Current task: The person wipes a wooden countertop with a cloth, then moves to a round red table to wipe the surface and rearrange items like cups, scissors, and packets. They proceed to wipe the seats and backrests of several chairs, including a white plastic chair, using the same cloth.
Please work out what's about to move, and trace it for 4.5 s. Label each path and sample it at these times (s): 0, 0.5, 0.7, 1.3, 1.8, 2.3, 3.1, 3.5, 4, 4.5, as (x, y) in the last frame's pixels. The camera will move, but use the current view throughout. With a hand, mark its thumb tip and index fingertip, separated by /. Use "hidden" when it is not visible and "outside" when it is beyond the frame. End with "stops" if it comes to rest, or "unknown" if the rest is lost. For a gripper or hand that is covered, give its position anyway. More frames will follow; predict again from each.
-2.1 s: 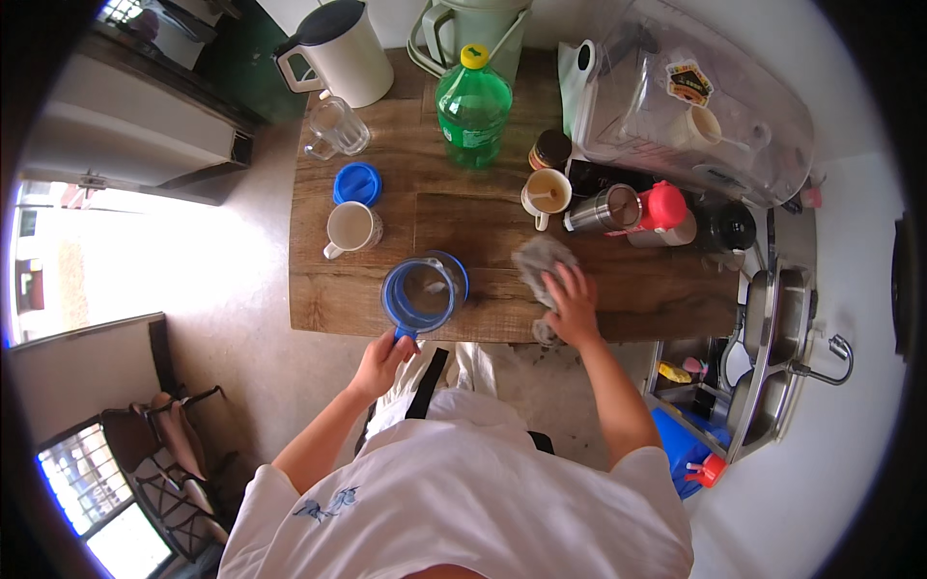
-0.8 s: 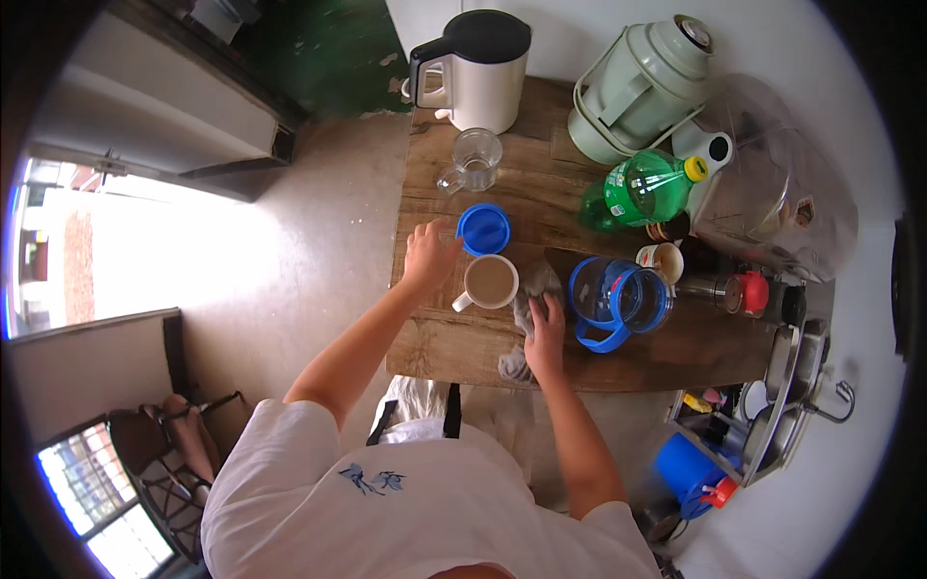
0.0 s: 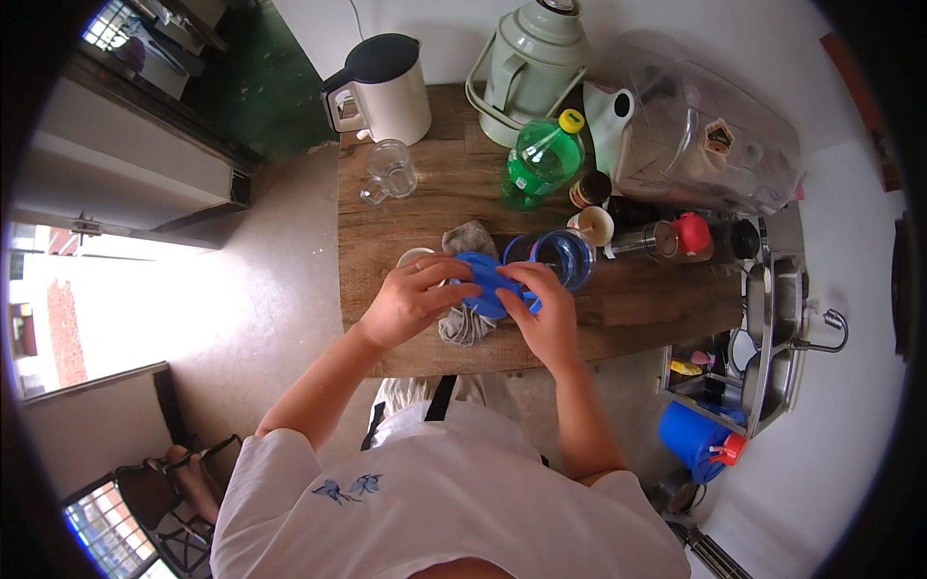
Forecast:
gray cloth: (466, 246) (466, 246) (466, 246) (466, 246) (443, 200) (446, 179) (583, 335) (629, 310) (639, 298) (639, 298)
blue pitcher lid: (487, 284) (563, 267) (566, 257) (570, 262) (570, 262) (570, 262) (570, 262) (570, 262) (568, 258) (589, 267)
white mug: (416, 261) (416, 261) (426, 274) (437, 284) (402, 285) (377, 280) (412, 265) (436, 266) (468, 270) (486, 282)
left hand: (458, 302)/(474, 286) (451, 292)/(429, 235) (423, 304)/(398, 265) (420, 307)/(414, 315) (377, 299)/(373, 309) (347, 287)/(348, 303) (386, 275)/(382, 296) (410, 275)/(406, 296) (442, 280)/(440, 297) (463, 293)/(457, 295)
right hand: (500, 294)/(506, 267) (567, 272)/(577, 255) (573, 257)/(585, 246) (500, 298)/(501, 276) (445, 251)/(450, 223) (445, 222)/(447, 194) (564, 360)/(574, 350) (638, 297)/(652, 298) (521, 312)/(517, 312) (585, 326)/(589, 316)

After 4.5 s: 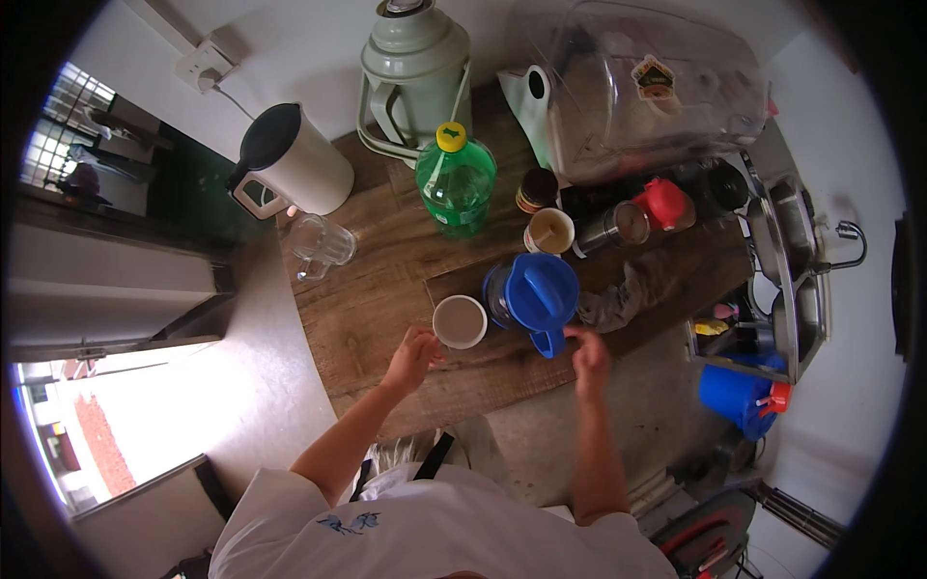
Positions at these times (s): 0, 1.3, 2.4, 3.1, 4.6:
gray cloth: (626, 294) (441, 233) (384, 303) (398, 263) (383, 76)
green soda bottle: (456, 182) (326, 310) (435, 177) (480, 143) (480, 143)
pale green thermos: (414, 83) (414, 83) (414, 83) (414, 83) (445, 93)
left hand: (437, 340)/(434, 342) (340, 345)/(319, 292) (460, 232)/(424, 151) (429, 315)/(430, 274) (395, 26)/(404, 18)
right hand: (571, 344)/(576, 329) (421, 263)/(445, 240) (395, 279)/(420, 253) (404, 161)/(419, 142) (472, 113)/(503, 79)

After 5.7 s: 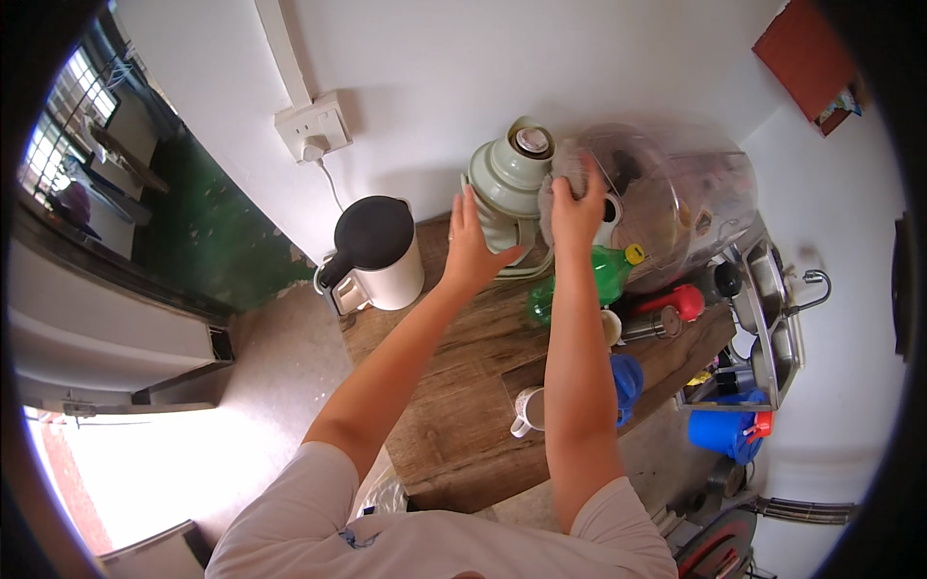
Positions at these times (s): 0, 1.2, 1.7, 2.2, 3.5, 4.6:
gray cloth: (566, 174) (481, 310) (467, 339) (397, 405) (555, 570) outside
clear glass mug: (419, 348) (419, 348) (413, 340) (368, 369) (418, 367) hidden
left hand: (514, 250)/(459, 185) (483, 269)/(455, 212) (407, 366)/(406, 368) (360, 392)/(364, 406) (462, 449)/(465, 440) outside
right hand: (564, 178)/(592, 158) (435, 286)/(440, 272) (455, 353)/(462, 331) (405, 444)/(387, 426) (566, 571)/(575, 560) outside

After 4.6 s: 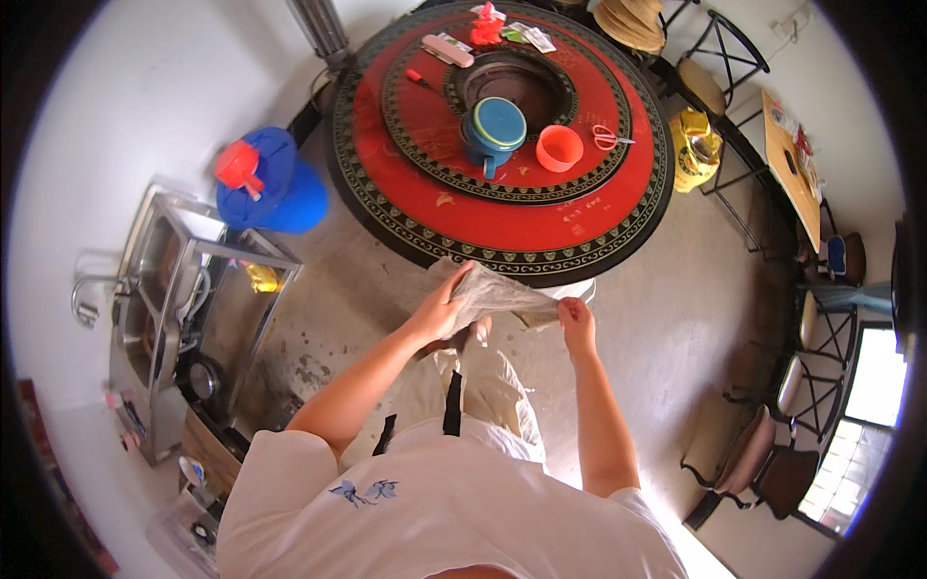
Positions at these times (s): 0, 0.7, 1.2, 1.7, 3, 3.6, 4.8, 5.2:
gray cloth: (492, 292) (538, 251) (548, 241) (365, 161) (384, 69) (457, 25) (447, 232) (464, 243)
left hand: (463, 295)/(469, 263) (495, 276)/(485, 232) (537, 269)/(547, 244) (361, 184)/(368, 167) (395, 79)/(401, 74) (461, 29)/(471, 23) (400, 227)/(425, 219) (416, 248)/(443, 241)
right hand: (554, 307)/(556, 305) (584, 261)/(608, 246) (560, 237)/(579, 220) (375, 185)/(390, 162) (350, 115)/(366, 97) (404, 39)/(427, 29) (447, 245)/(471, 251) (451, 249)/(484, 249)

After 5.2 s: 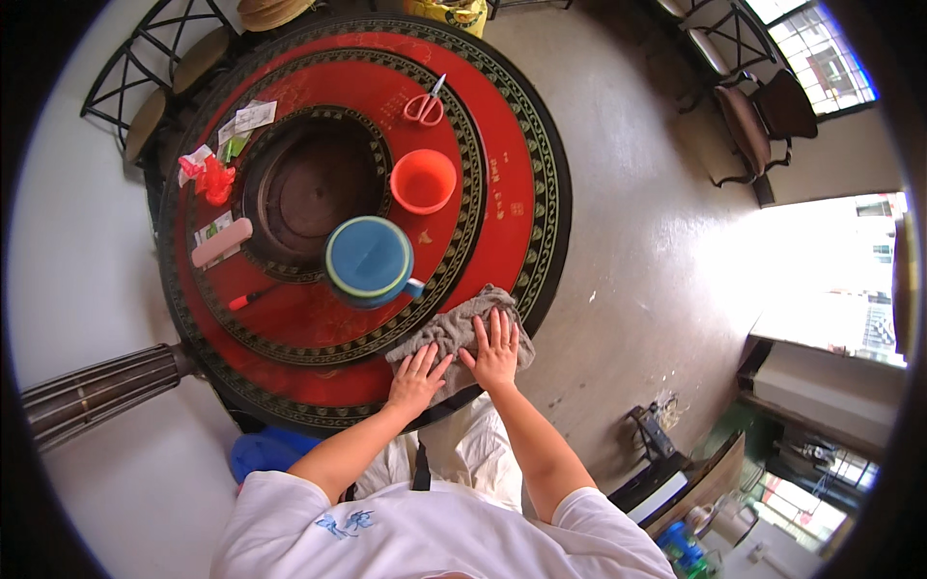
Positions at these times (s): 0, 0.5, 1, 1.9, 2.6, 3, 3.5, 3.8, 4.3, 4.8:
gray cloth: (461, 333) (513, 211) (496, 154) (425, 78) (333, 63) (286, 83) (233, 129) (217, 154) (198, 214) (192, 281)
left hand: (442, 383)/(450, 356) (522, 259)/(511, 229) (529, 190)/(506, 172) (461, 80)/(434, 83) (371, 51)/(348, 64) (318, 58)/(303, 76) (257, 95)/(250, 116) (236, 114)/(232, 136) (203, 176)/(209, 192) (185, 247)/(195, 263)
right hand: (460, 350)/(477, 317) (516, 223)/(516, 190) (508, 163)/(490, 139) (430, 83)/(402, 81) (340, 59)/(317, 68) (291, 73)/(272, 86) (238, 118)/(225, 136) (224, 138)/(214, 158) (201, 199)/(198, 222) (193, 274)/(194, 296)

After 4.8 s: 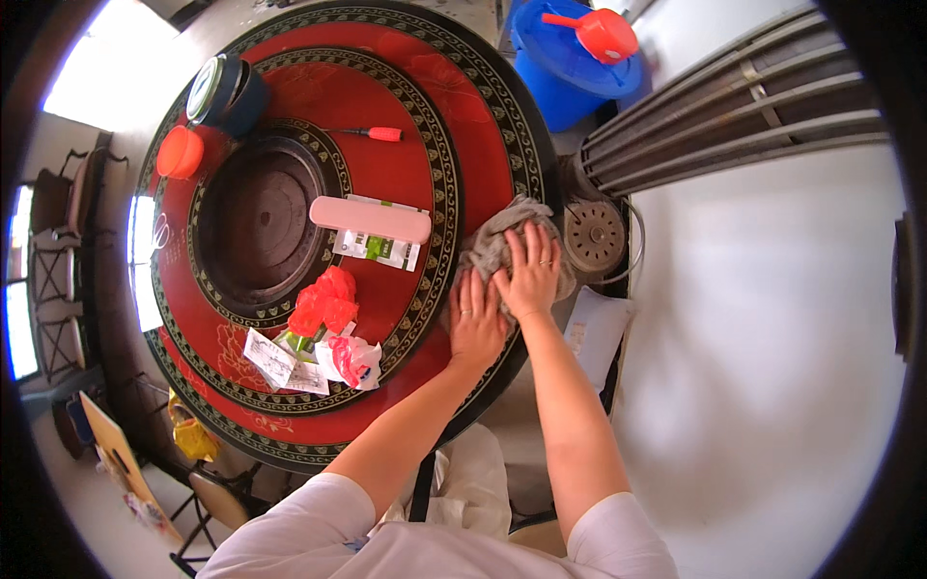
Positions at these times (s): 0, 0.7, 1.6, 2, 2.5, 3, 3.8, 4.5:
gray cloth: (507, 258) (452, 373) (196, 381) (233, 349) (201, 283) (195, 320) (210, 145) (224, 355)
red-handled scissors: (159, 232) (159, 232) (159, 232) (159, 232) (180, 233) (165, 186) (125, 159) (149, 268)
red plastic cup: (181, 152) (181, 152) (181, 152) (181, 152) (181, 152) (182, 148) (141, 127) (178, 254)
left hand: (499, 315)/(487, 278) (453, 414)/(446, 386) (199, 391)/(189, 378) (192, 319)/(179, 295) (187, 243)/(188, 224) (176, 195)/(180, 172) (136, 162)/(136, 152) (156, 278)/(161, 267)
right hand: (501, 266)/(510, 234) (484, 386)/(480, 352) (219, 398)/(202, 387) (228, 364)/(234, 326) (198, 282)/(200, 251) (191, 334)/(189, 311) (200, 146)/(215, 120) (207, 345)/(221, 332)

